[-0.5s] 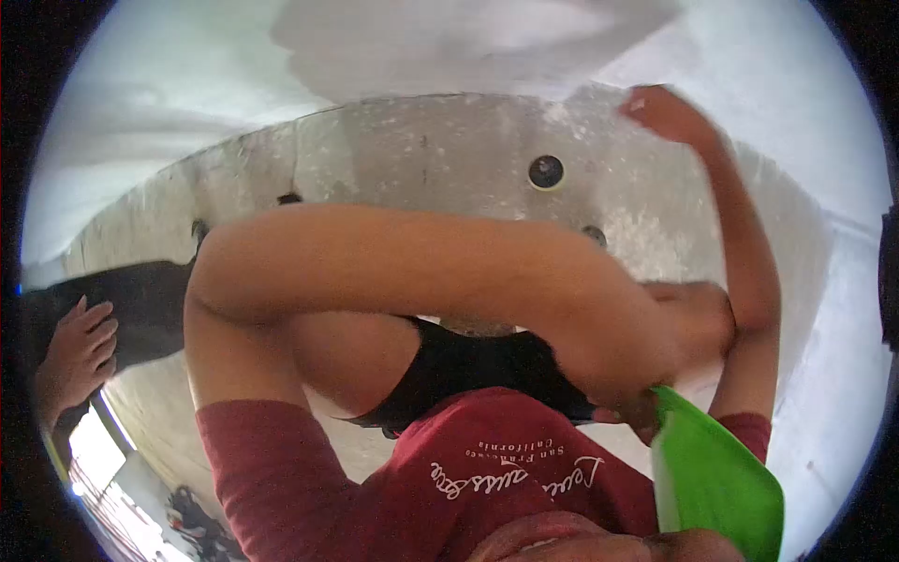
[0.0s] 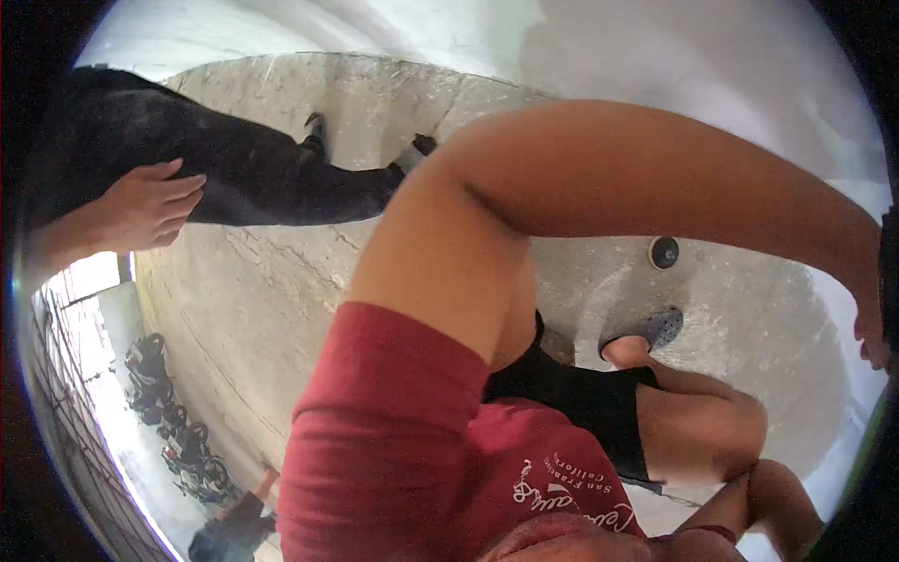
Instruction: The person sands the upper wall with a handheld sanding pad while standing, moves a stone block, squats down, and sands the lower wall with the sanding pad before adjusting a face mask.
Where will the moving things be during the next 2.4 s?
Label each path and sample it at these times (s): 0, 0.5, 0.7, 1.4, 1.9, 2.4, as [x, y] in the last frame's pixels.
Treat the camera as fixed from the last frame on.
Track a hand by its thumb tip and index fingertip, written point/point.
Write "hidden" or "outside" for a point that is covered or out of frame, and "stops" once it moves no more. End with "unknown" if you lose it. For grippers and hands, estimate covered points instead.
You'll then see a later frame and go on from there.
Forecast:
left hand: [716, 402]/[713, 375] [860, 285]/[847, 268] unknown

